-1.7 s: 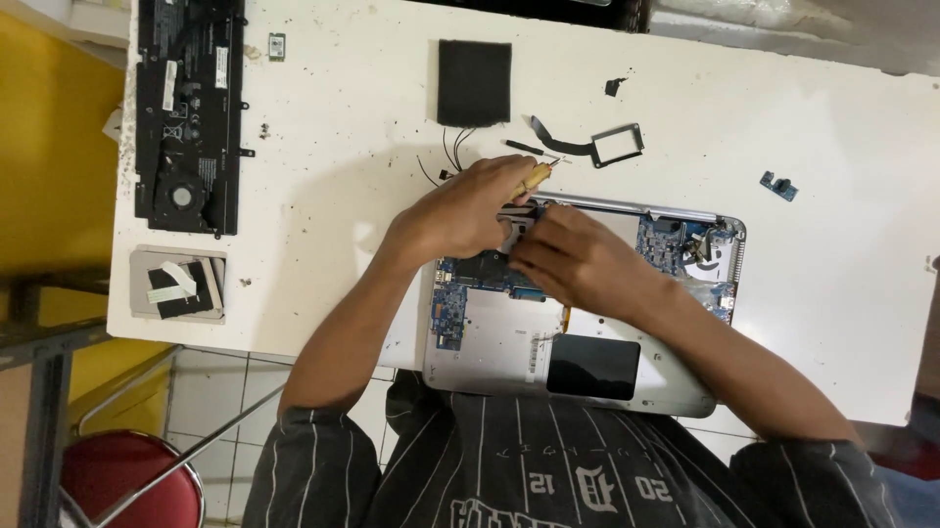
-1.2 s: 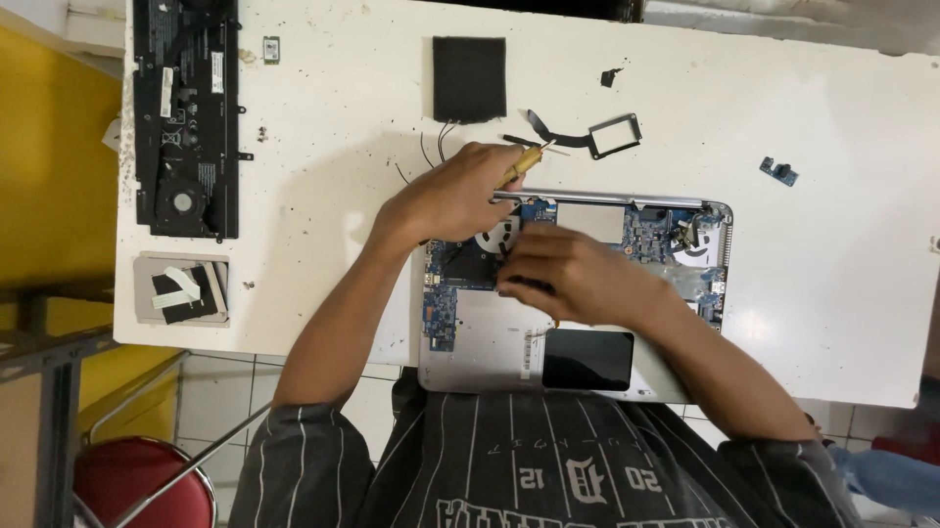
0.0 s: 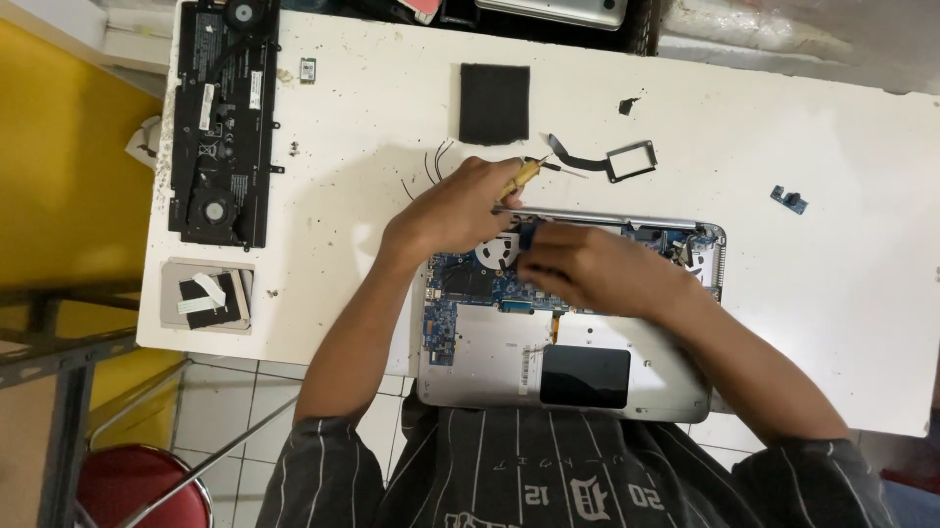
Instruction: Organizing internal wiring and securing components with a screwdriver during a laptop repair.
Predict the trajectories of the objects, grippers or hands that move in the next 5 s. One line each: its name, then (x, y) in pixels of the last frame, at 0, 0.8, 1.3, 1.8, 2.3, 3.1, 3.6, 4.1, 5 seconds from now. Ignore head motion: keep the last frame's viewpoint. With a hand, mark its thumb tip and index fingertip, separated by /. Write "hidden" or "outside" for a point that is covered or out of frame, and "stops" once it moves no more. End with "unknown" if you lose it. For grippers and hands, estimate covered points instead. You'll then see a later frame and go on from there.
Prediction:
yellow-handled screwdriver: (520, 177) (504, 177) (510, 176) (511, 179) (513, 178) (514, 196) (514, 198) (519, 197) (539, 193)
small black brush: (526, 264) (511, 240) hidden hidden hidden (531, 296) (535, 304) (546, 295) (566, 280)
opened silver laptop: (567, 314) (544, 315) (545, 313) (543, 311) (545, 310) (545, 316) (547, 314) (548, 313) (545, 305)
left hand: (498, 214)/(512, 208) (485, 220)/(501, 208) (485, 213)/(490, 208) (491, 215)/(498, 201) (489, 214)/(501, 193) (491, 232)/(507, 202) (491, 237)/(505, 210) (503, 238)/(506, 212) (522, 215)/(518, 213)
right hand: (523, 283)/(523, 278) (514, 250)/(507, 238) (509, 287)/(506, 284) (517, 301)/(514, 297) (510, 274)/(506, 269) (519, 306)/(518, 306) (521, 319)/(518, 311) (543, 277)/(540, 275) (546, 293)/(540, 286)

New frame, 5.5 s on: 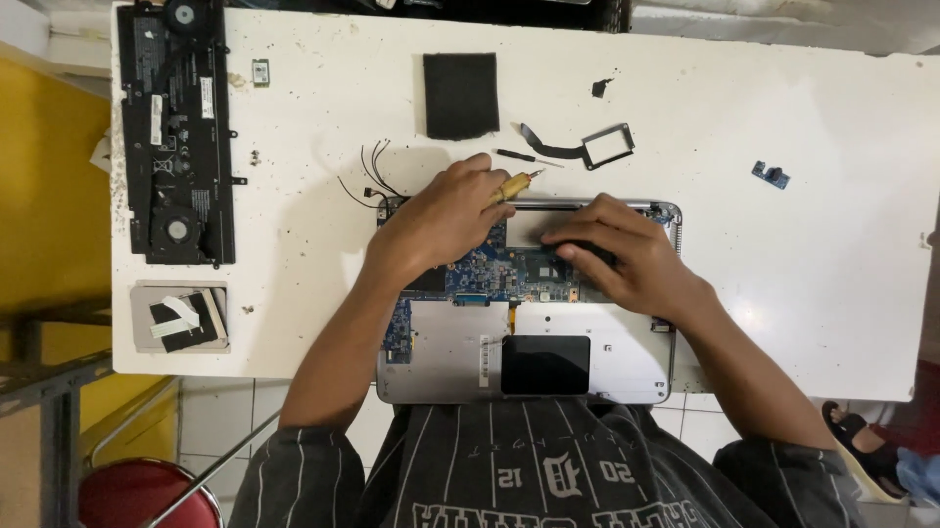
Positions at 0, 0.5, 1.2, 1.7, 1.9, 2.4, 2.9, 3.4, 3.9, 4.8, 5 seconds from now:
yellow-handled screwdriver: (513, 188) (511, 198) (530, 208) (529, 198) (522, 191) (492, 155) (479, 151) (484, 149) (529, 188) (538, 187) (557, 205)
small black brush: (587, 251) (536, 262) (579, 285) (591, 219) (587, 233) hidden hidden hidden (554, 262) (558, 293) (623, 288)
left hand: (504, 209)/(498, 198) (512, 234)/(505, 194) (536, 229)/(533, 204) (539, 216)/(531, 219) (533, 206)/(526, 216) (523, 167)/(534, 149) (515, 157)/(528, 137) (518, 156)/(528, 139) (556, 204)/(551, 198) (561, 220)/(548, 191) (573, 226)/(565, 194)
right hand: (554, 247)/(542, 241) (531, 271)/(528, 259) (576, 310)/(574, 302) (585, 224)/(586, 217) (580, 246)/(578, 240) (501, 208)/(501, 201) (498, 217)/(508, 213) (506, 225)/(509, 218) (550, 271)/(551, 261) (545, 303)/(547, 298) (593, 296)/(592, 293)

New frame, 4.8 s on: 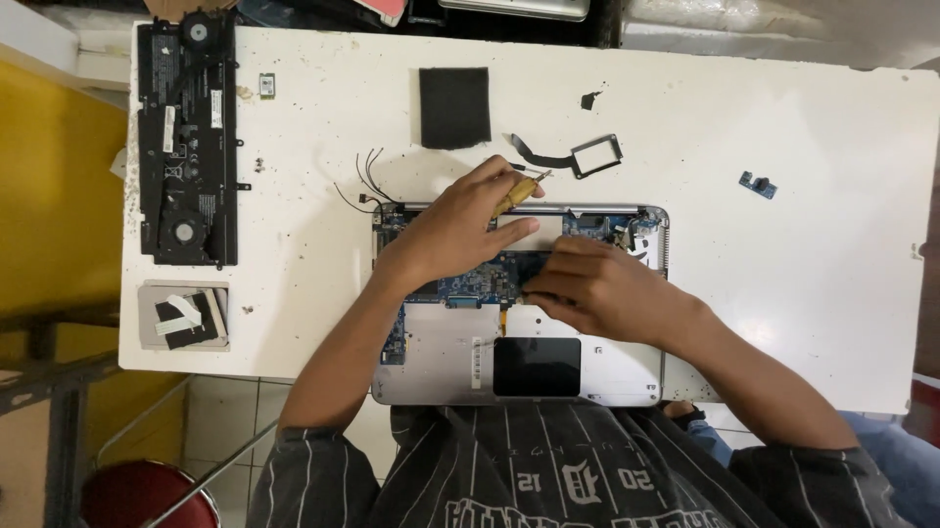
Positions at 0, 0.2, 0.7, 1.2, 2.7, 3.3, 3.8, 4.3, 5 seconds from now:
yellow-handled screwdriver: (519, 192) (539, 210) stops
small black brush: (538, 293) (602, 290) (676, 238) (553, 267) (577, 302) (579, 299) (585, 235) (578, 275) (589, 278)
left hand: (539, 223)/(530, 196) (552, 229)/(547, 199) (549, 233)/(541, 209) (530, 261)/(533, 211) (532, 271)/(537, 212) stops
right hand: (525, 303)/(528, 298) (572, 297)/(572, 295) (661, 228)/(652, 229) (552, 275)/(550, 264) (560, 319)/(549, 312) (566, 318)/(551, 311) (565, 242)/(562, 235) (562, 292)/(556, 283) (574, 295)/(569, 288)

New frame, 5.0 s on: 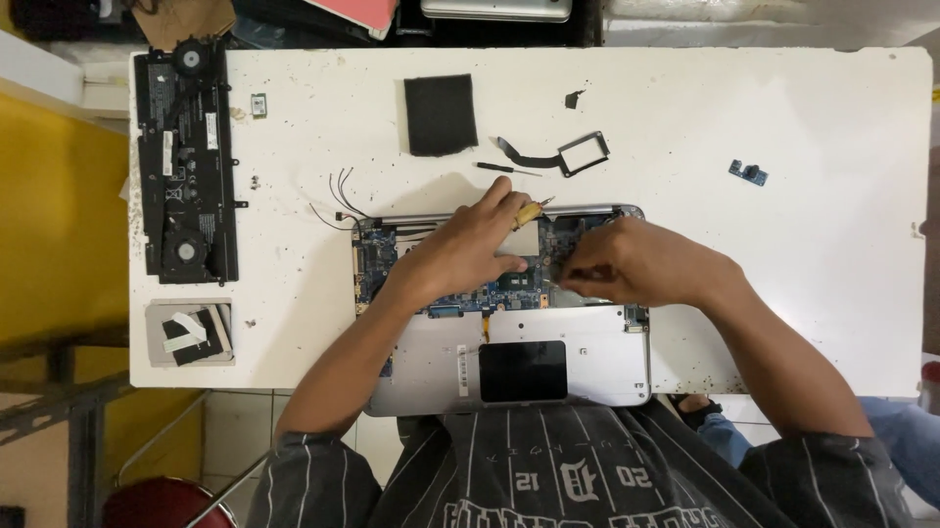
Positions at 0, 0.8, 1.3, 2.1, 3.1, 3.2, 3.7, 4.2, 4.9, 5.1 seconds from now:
yellow-handled screwdriver: (526, 214) (530, 214) (517, 201) (540, 198) (532, 206) (529, 208) (553, 227) (614, 236) (604, 150) (602, 152)
small black brush: (579, 274) (598, 227) (609, 209) (583, 238) (605, 236) (595, 236) (614, 212) (639, 177) (611, 250) (616, 224)
black laptop cable: hidden hidden hidden hidden hidden hidden (592, 229) (599, 210) (608, 188) (605, 186)
left hand: (520, 269)/(525, 211) (527, 261)/(530, 209) (517, 240)/(518, 197) (537, 214)/(536, 201) (513, 215)/(525, 212) (512, 222)/(526, 210) (532, 236)/(551, 223) (616, 256)/(616, 215) (603, 187)/(589, 179) (600, 187)/(583, 184)
right hand: (565, 292)/(560, 285) (585, 229)/(583, 222) (590, 222)/(584, 204) (558, 242)/(552, 235) (576, 240)/(566, 238) (572, 234)/(554, 228) (612, 224)/(595, 216) (634, 182)/(626, 173) (596, 261)/(590, 251) (604, 231)/(598, 220)

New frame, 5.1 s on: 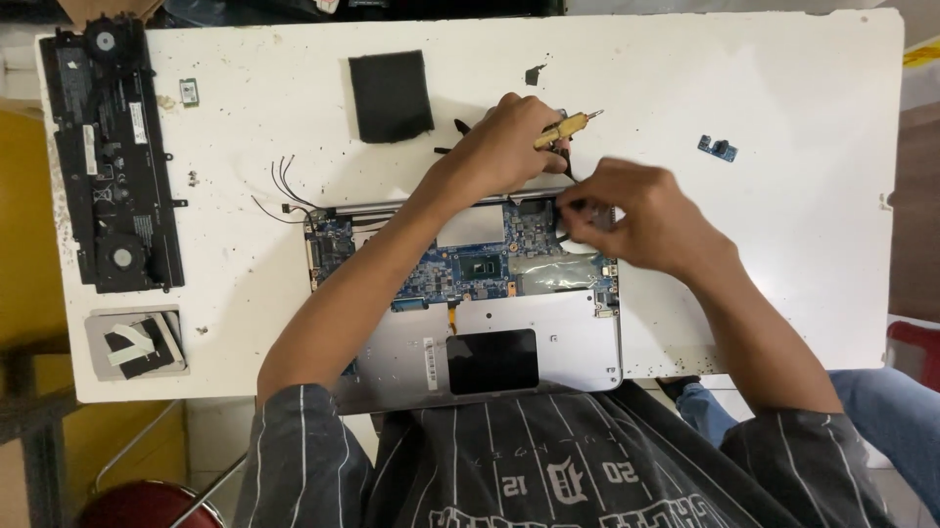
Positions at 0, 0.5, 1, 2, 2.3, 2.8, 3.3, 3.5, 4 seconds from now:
yellow-handled screwdriver: (561, 131) (549, 152) (549, 153) (547, 150) (544, 157) (547, 179) (551, 293) (553, 310) (560, 315)
small black brush: (576, 210) (582, 183) (575, 209) (602, 207) (582, 219) (577, 256) (633, 254) (646, 249) (614, 292)
black laptop cable: (567, 167) (560, 171) (560, 176) (565, 175) (563, 181) (556, 190) (550, 198) stops
left hand: (561, 168)/(543, 167) (563, 181)/(543, 172) (559, 180)/(545, 171) (554, 174)/(541, 171) (547, 180)/(544, 168) (550, 201)/(555, 172) (518, 284)/(543, 287) (497, 297)/(551, 283) (525, 306)/(560, 290)
right hand: (563, 217)/(557, 206) (567, 188)/(569, 173) (557, 217)/(558, 207) (588, 212)/(592, 201) (567, 225)/(569, 216) (557, 265)/(546, 255) (627, 263)/(621, 255) (632, 252)/(637, 252) (605, 302)/(600, 295)

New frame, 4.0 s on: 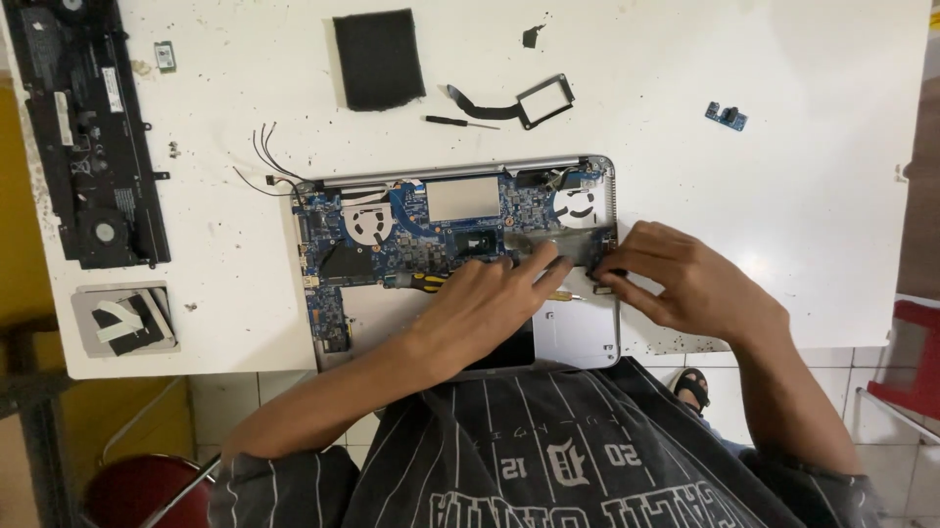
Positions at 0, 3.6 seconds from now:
yellow-handled screwdriver: (552, 295) (399, 156)
left hand: (517, 286)/(552, 269) (388, 167)/(402, 147)

